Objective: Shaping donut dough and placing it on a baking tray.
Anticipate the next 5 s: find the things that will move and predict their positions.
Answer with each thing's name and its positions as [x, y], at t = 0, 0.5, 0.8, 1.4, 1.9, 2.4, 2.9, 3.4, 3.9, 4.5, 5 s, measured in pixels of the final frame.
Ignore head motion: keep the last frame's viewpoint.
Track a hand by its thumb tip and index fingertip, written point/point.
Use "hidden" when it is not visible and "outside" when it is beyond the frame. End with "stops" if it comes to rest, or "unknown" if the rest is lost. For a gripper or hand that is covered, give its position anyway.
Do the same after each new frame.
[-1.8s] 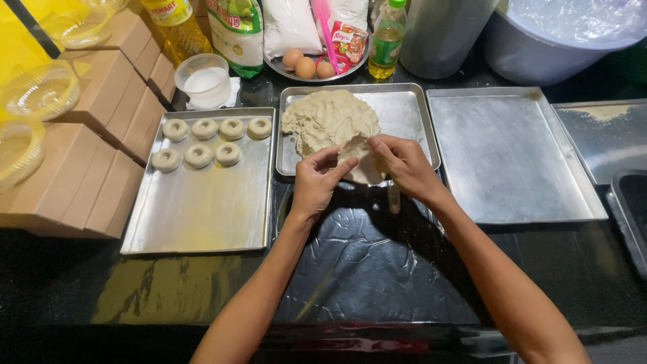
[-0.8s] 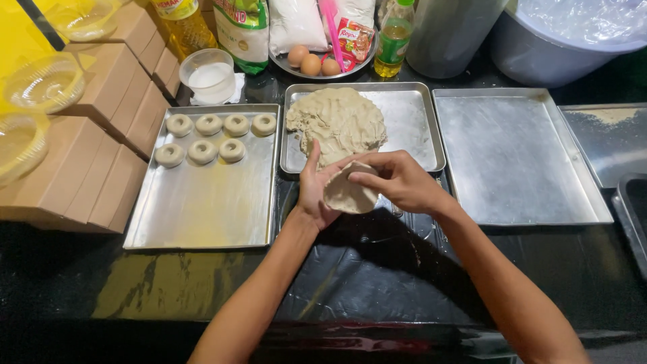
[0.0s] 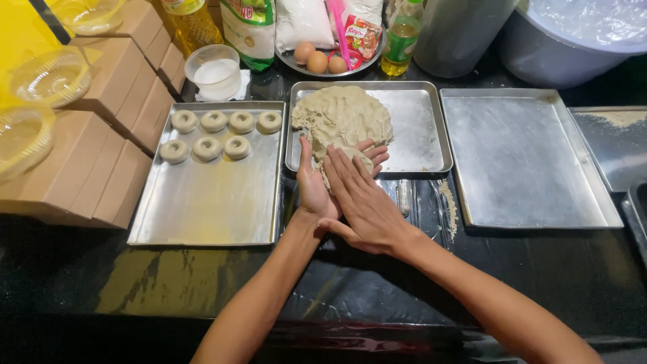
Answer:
small piece of beige dough: [349, 167] [346, 166] [344, 162] [299, 153] [283, 159] [285, 156] [287, 156] [287, 157] [290, 150] [343, 161] [379, 170]
left hand: [297, 138]/[372, 140] [291, 139]/[372, 141] [286, 137]/[364, 135] [249, 141]/[304, 117] [235, 151]/[276, 125] [237, 149]/[272, 127] [240, 150]/[265, 127] [239, 148]/[284, 125] [233, 145]/[287, 119] [293, 141]/[356, 123] [327, 145]/[395, 131]
right hand: [317, 226]/[327, 158] [316, 218]/[323, 157] [333, 192]/[323, 160] [310, 95]/[305, 85] [227, 89]/[223, 68] [209, 86]/[235, 92] [212, 84]/[230, 81] [228, 60]/[222, 56] [276, 103]/[271, 107] [349, 183]/[342, 145] [390, 213]/[385, 168]

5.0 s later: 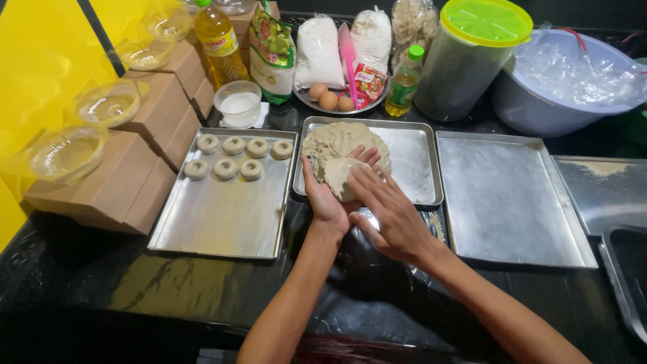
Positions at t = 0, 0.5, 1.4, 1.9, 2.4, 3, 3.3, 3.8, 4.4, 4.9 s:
small piece of beige dough: [345, 179] [362, 177] [351, 174] [342, 174] [350, 178] [351, 183] [352, 184] [360, 191] [351, 180] [361, 192]
left hand: [300, 156]/[363, 145] [315, 150]/[384, 148] [312, 149]/[372, 149] [300, 146]/[363, 143] [310, 152]/[371, 151] [320, 149]/[378, 153] [322, 154]/[375, 156] [333, 156]/[396, 173] [313, 149]/[379, 156] [345, 156]/[395, 178]
right hand: [352, 217]/[348, 176] [351, 228]/[350, 186] [342, 232]/[343, 182] [355, 217]/[357, 175] [344, 235]/[342, 188] [364, 206]/[365, 166] [364, 206]/[365, 169] [353, 217]/[358, 172] [354, 225]/[350, 186] [367, 205]/[366, 171]

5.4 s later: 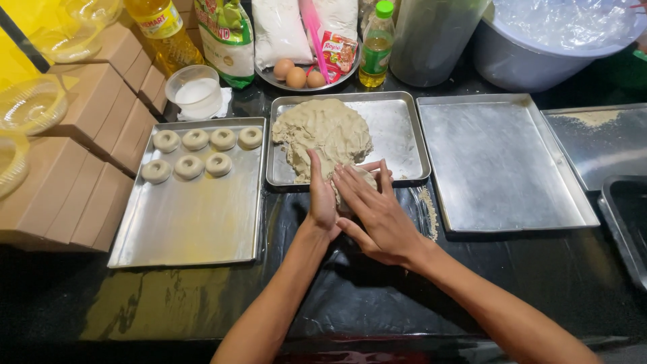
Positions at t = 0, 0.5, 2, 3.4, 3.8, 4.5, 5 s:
small piece of beige dough: [352, 188] [331, 174] [335, 179] [339, 179] [338, 179] [348, 183] [349, 182]
left hand: [305, 151]/[378, 163] [277, 148]/[349, 143] [293, 147]/[359, 145] [296, 149]/[360, 148] [293, 149]/[358, 147] [339, 152]/[364, 151] [359, 166]/[365, 147]
right hand: [339, 221]/[335, 176] [336, 235]/[324, 194] [346, 209]/[353, 160] [340, 230]/[333, 182] [342, 233]/[338, 185] [380, 197]/[374, 164] [381, 194]/[373, 167]

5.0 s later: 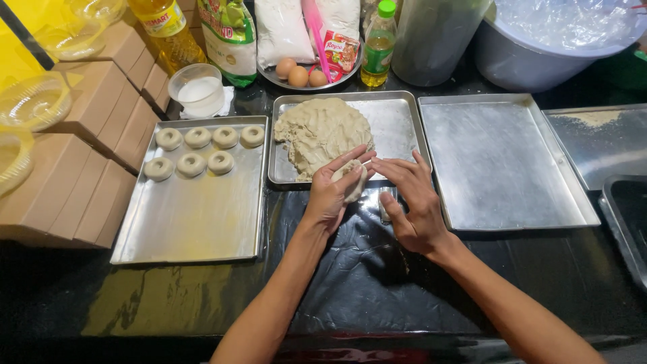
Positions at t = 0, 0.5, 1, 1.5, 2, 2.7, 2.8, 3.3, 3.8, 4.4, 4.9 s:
small piece of beige dough: [350, 181] [331, 186] [337, 187] [350, 192] [375, 184] [337, 181] [329, 186] [363, 181] [384, 182] [392, 181] [406, 186]
left hand: [361, 165]/[366, 146] [312, 148]/[331, 186] [320, 155]/[347, 173] [352, 162]/[354, 146] [367, 166]/[386, 163] [332, 156]/[346, 167] [324, 157]/[334, 185] [329, 161]/[372, 160] [338, 158]/[360, 150] [335, 159]/[361, 153] [339, 161]/[366, 155]
right hand: [382, 193]/[374, 166] [385, 191]/[375, 166] [367, 197]/[364, 181] [360, 200]/[366, 194] [381, 183]/[381, 172] [378, 199]/[370, 178] [378, 196]/[370, 176] [366, 203]/[368, 160] [379, 191]/[373, 162] [389, 171]/[374, 166] [400, 164]/[395, 189]

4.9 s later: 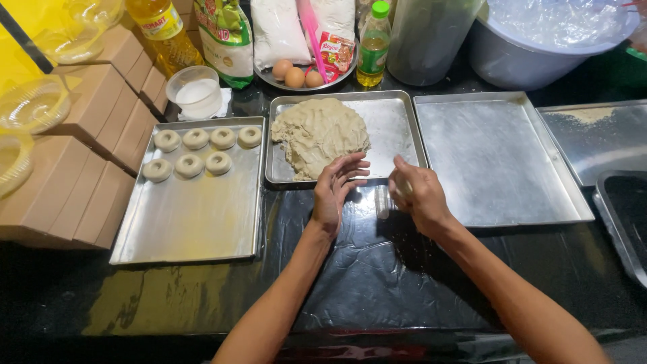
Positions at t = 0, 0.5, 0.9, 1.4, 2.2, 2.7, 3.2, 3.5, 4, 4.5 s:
small piece of beige dough: [402, 185] [401, 181] [387, 178] [388, 187] [404, 191] [375, 191] [376, 178] [379, 178] [370, 189] [360, 188]
left hand: [336, 161]/[363, 155] [336, 161]/[361, 153] [338, 161]/[361, 152] [335, 161]/[359, 151] [342, 163]/[368, 153] [339, 162]/[364, 152] [336, 159]/[362, 151] [347, 163]/[365, 153] [367, 169]/[377, 192] [372, 172]/[382, 165]
right hand: [396, 163]/[392, 188] [385, 175]/[390, 176] [378, 181]/[368, 173] [386, 178]/[370, 177] [404, 163]/[414, 193] [367, 195]/[356, 184] [362, 197]/[361, 160] [368, 178]/[362, 177] [368, 198]/[363, 151] [385, 181]/[382, 148]

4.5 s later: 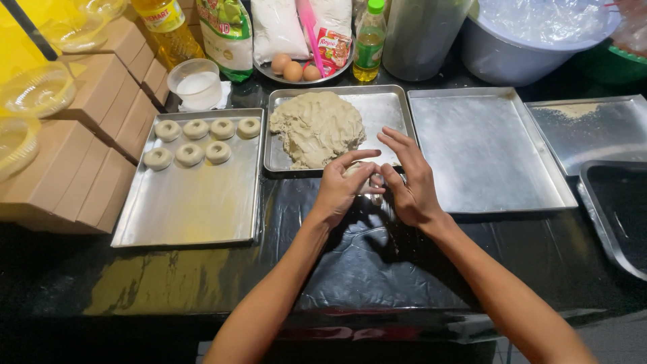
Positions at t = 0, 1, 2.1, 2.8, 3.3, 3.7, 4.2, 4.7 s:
small piece of beige dough: [359, 176] [354, 179] [365, 179] [392, 177] [382, 175] [379, 170] [383, 175] [378, 180]
left hand: [371, 160]/[381, 153] [364, 160]/[372, 148] [342, 157]/[362, 149] [345, 150]/[368, 149] [344, 152]/[361, 149] [338, 150]/[357, 146] stops
right hand: [384, 167]/[381, 135] [379, 171]/[372, 150] [359, 187]/[360, 149] [387, 158]/[383, 165] [369, 175]/[362, 170] [371, 177]/[363, 159] [365, 179]/[364, 180] [374, 178]/[358, 171]

